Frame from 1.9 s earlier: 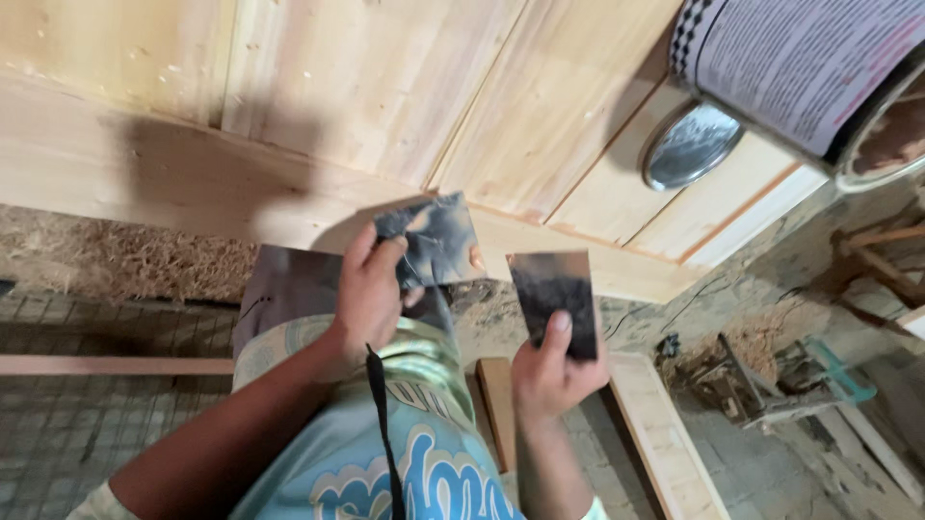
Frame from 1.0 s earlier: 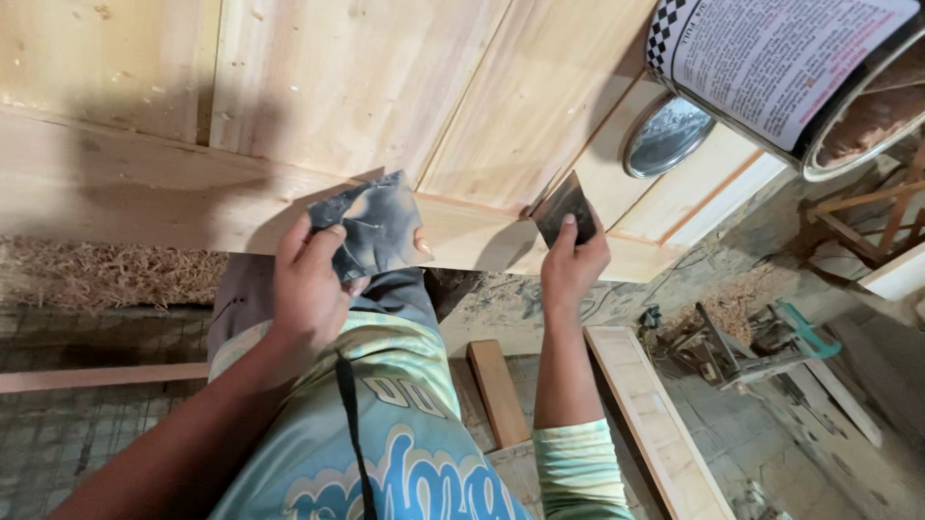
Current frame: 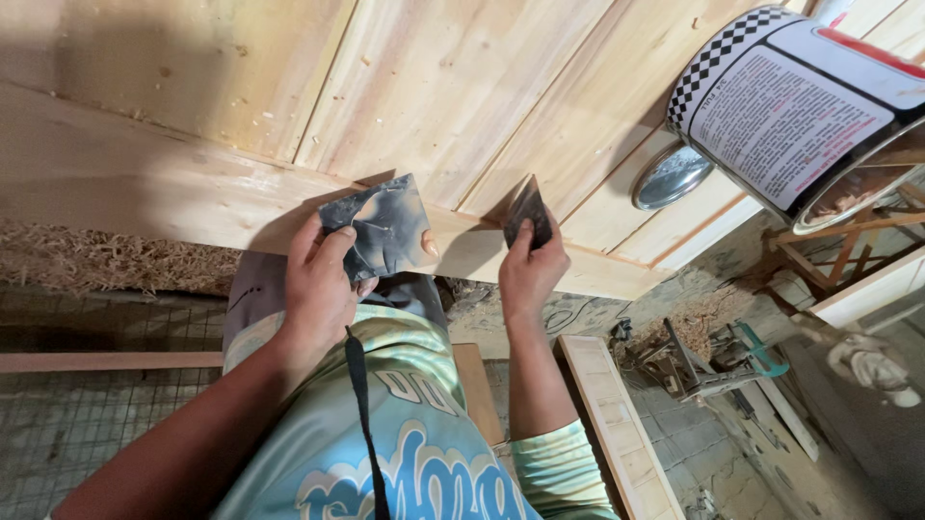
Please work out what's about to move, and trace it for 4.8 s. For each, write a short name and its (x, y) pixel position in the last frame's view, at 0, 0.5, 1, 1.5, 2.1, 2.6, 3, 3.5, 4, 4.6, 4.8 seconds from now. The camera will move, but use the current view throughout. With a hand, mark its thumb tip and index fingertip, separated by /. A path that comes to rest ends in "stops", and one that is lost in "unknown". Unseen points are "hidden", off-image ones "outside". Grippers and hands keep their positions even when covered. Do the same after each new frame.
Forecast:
wide metal scraper with putty: (380, 230) (349, 232) (409, 241) (359, 250) (135, 118) (169, 90) (92, 9) outside (208, 81) (9, 143) (4, 154)
narrow dark metal scraper: (528, 215) (491, 208) (517, 317) (498, 311) (518, 183) (494, 153) (342, 79) (385, 65) (289, 108) (233, 162) (199, 183)
left hand: (350, 228)/(357, 216) (318, 234)/(324, 219) (371, 246)/(388, 232) (332, 259)/(337, 241) (46, 112)/(80, 56) (92, 76)/(112, 42) outside outside (136, 71)/(171, 32) outside outside
right hand: (527, 222)/(535, 204) (497, 211)/(508, 194) (519, 343)/(544, 318) (503, 321)/(506, 301) (526, 198)/(528, 180) (500, 160)/(513, 138) (366, 103)/(324, 47) (387, 70)/(380, 20) (359, 153)/(267, 92) (272, 197)/(220, 144) (242, 212)/(185, 159)

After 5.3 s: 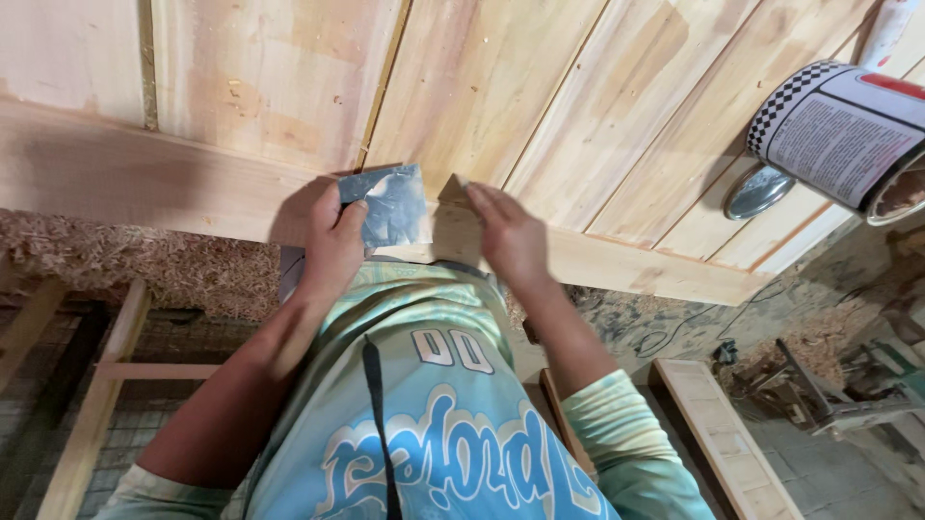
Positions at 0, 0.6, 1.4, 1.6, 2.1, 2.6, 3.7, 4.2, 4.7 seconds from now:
wide metal scraper with putty: (383, 207) (346, 208) (330, 220) (329, 216) (330, 222) (353, 201) (248, 203) (359, 205) (391, 199)
narrow dark metal scraper: (471, 198) (470, 180) (433, 170) (399, 191) (418, 182) (422, 251) (381, 199) (415, 219) (478, 218)
left hand: (364, 203)/(374, 189) (325, 203)/(333, 189) (308, 218)/(316, 205) (307, 220)/(311, 209) (308, 232)/(312, 222) (331, 203)/(332, 194) (229, 207)/(226, 192) (337, 209)/(339, 203) (360, 207)/(370, 193)
right hand: (484, 209)/(468, 187) (478, 190)/(455, 170) (449, 188)/(426, 162) (411, 215)/(395, 180) (418, 192)/(405, 169) (428, 249)/(421, 223) (405, 204)/(375, 187) (420, 235)/(412, 204) (483, 237)/(495, 204)

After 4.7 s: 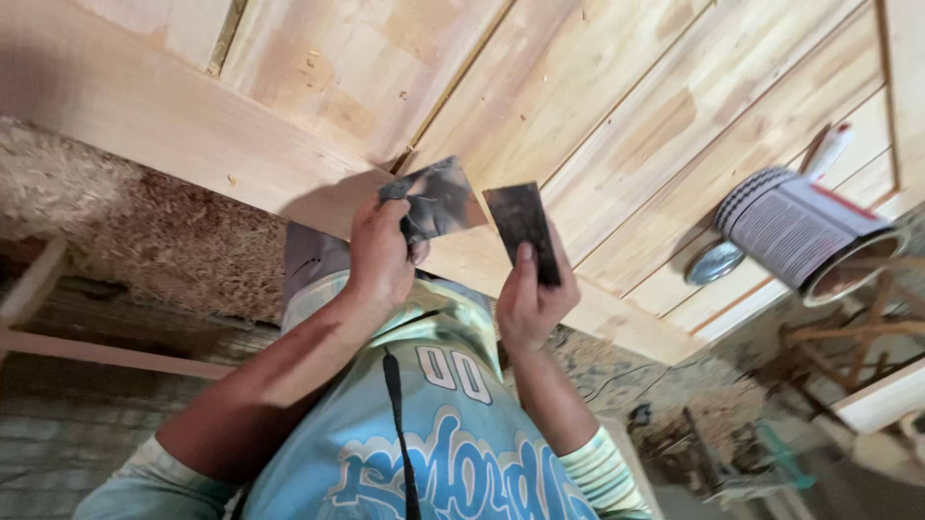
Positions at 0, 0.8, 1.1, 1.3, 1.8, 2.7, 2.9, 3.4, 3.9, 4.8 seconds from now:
wide metal scraper with putty: (435, 199) (333, 192) (335, 213) (344, 222) (378, 237) (441, 246) (423, 243) (359, 257) (366, 265) (394, 255)
narrow dark metal scraper: (523, 231) (415, 174) (403, 170) (410, 177) (472, 215) (510, 282) (519, 253) (431, 178) (424, 202) (520, 234)
left hand: (403, 201)/(416, 190) (303, 193)/(306, 182) (308, 221)/(313, 202) (317, 228)/(321, 210) (353, 240)/(357, 230) (417, 251)/(424, 241) (397, 251)/(406, 241) (338, 271)/(340, 255) (344, 268)/(346, 253) (373, 268)/(374, 256)
right hand: (525, 249)/(542, 221) (443, 191)/(422, 184) (421, 198)/(419, 189) (437, 206)/(435, 196) (494, 238)/(485, 229) (521, 293)/(503, 274) (530, 261)/(517, 247) (451, 181)/(442, 171) (453, 198)/(424, 193) (534, 245)/(511, 240)

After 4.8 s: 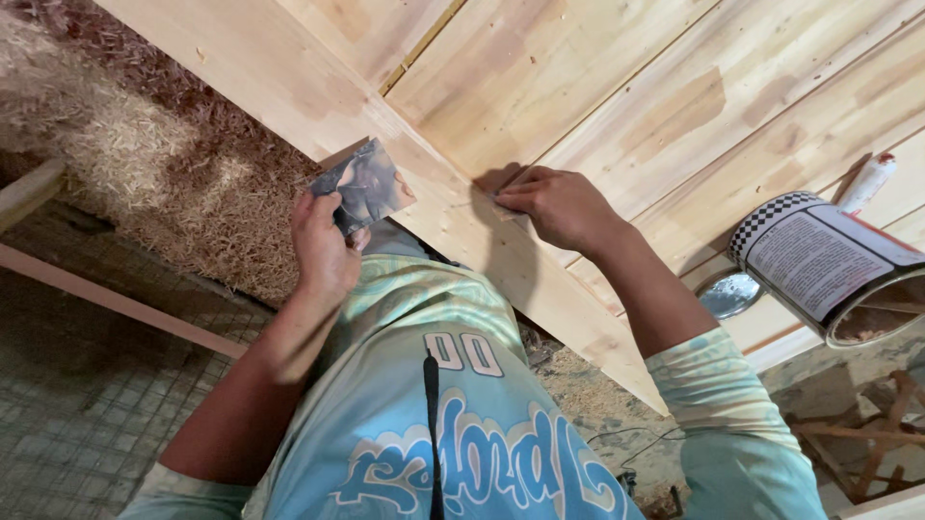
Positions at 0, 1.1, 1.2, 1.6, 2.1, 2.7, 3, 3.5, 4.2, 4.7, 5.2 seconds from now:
wide metal scraper with putty: (364, 185) (451, 190) (460, 189) (480, 189) (506, 206) (527, 126) (492, 142) (473, 159) (460, 161) (471, 160) (525, 201)
narrow dark metal scraper: (509, 192) (573, 294) (592, 297) (590, 310) (589, 266) (564, 225) (537, 221) (547, 219) (568, 216) (552, 237) (568, 249)
left hand: (337, 193)/(341, 181) (426, 184)/(436, 176) (434, 186)/(446, 177) (467, 179)/(481, 173) (498, 188)/(505, 190) (517, 118)/(515, 124) (477, 132)/(487, 130) (459, 143)/(466, 141) (446, 152)/(453, 152) (456, 154)/(469, 151) (509, 195)/(520, 191)
right hand: (523, 207)/(498, 199) (574, 309)/(590, 285) (590, 310)/(603, 293) (591, 323)/(598, 307) (587, 279)/(592, 252) (573, 253)/(567, 218) (545, 243)/(542, 205) (553, 234)/(539, 207) (580, 233)/(562, 205) (563, 256)/(545, 230) (560, 262)/(573, 240)

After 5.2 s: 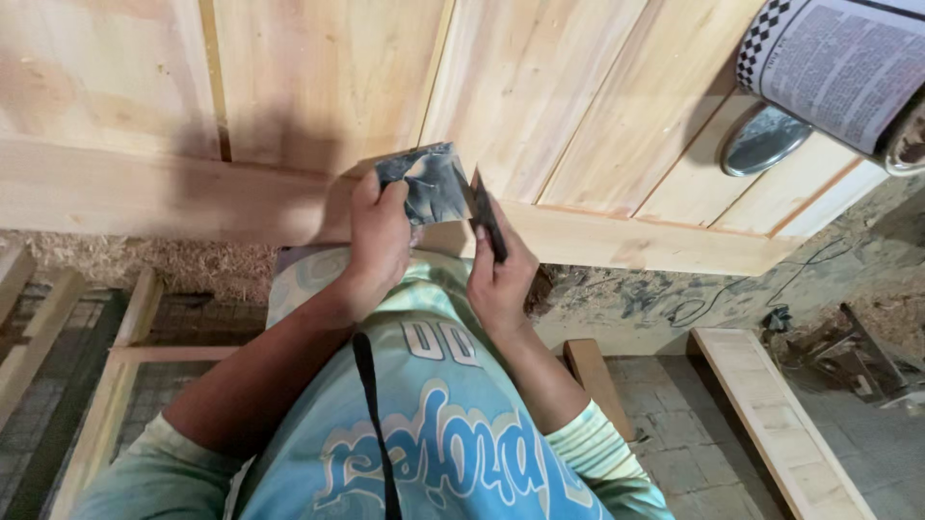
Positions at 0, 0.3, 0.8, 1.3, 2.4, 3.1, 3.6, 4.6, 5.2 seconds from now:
wide metal scraper with putty: (423, 185) (439, 196) (413, 148) (383, 163) (414, 191) (467, 218) (467, 250) (415, 182) (425, 193)
narrow dark metal scraper: (487, 217) (529, 223) (525, 224) (491, 217) (529, 199) (567, 229) (530, 222) (526, 204) (557, 171)
left hand: (403, 188)/(412, 178) (417, 180)/(427, 178) (390, 157)/(399, 147) (359, 168)/(363, 160) (399, 190)/(407, 184) (446, 200)/(461, 198) (461, 212)/(473, 204) (386, 160)/(393, 169) (400, 180)/(408, 186)
right hand: (483, 235)/(489, 203) (525, 228)/(524, 199) (530, 231)/(506, 212) (514, 232)/(491, 203) (538, 219)/(527, 201) (570, 232)/(578, 226) (534, 224)/(544, 215) (543, 220)/(524, 198) (559, 184)/(549, 160)

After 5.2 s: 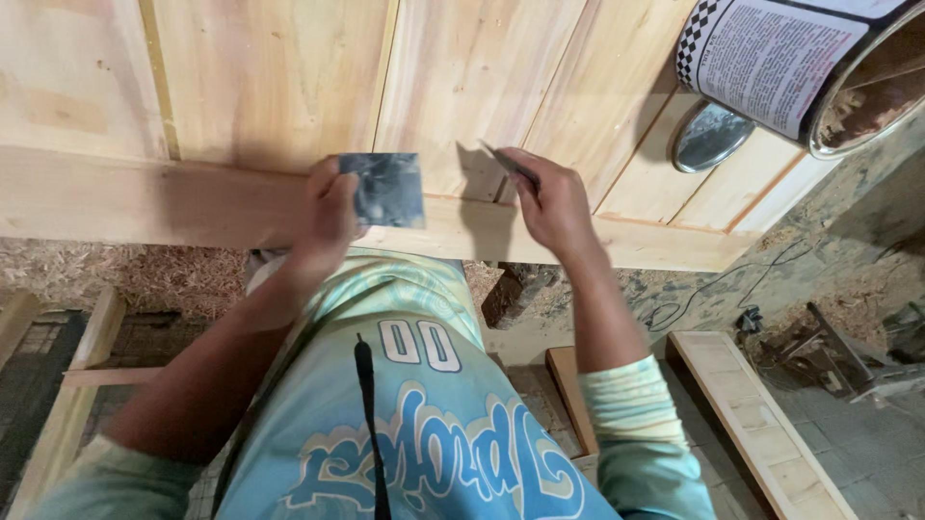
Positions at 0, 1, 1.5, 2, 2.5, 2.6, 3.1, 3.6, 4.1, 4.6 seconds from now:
wide metal scraper with putty: (382, 189) (344, 120) (319, 178) (300, 191) (251, 219) (249, 229) (283, 245) (248, 254) (86, 197) outside
narrow dark metal scraper: (510, 165) (471, 219) (456, 203) (455, 213) (372, 195) (374, 217) (335, 246) (332, 268) (235, 287) (74, 178)
left hand: (356, 177)/(363, 183) (313, 117)/(331, 118) (289, 174)/(294, 162) (277, 196)/(285, 183) (224, 232)/(227, 218) (220, 235)/(224, 220) (255, 251)/(259, 253) (214, 261)/(229, 253) (60, 228)/(85, 216) outside
right hand: (512, 178)/(502, 155) (478, 230)/(456, 206) (479, 218)/(455, 204) (469, 220)/(450, 204) (392, 208)/(369, 191) (391, 222)/(373, 211) (343, 256)/(320, 231) (342, 270)/(305, 257) (238, 288)/(197, 286) (94, 189)/(62, 160)

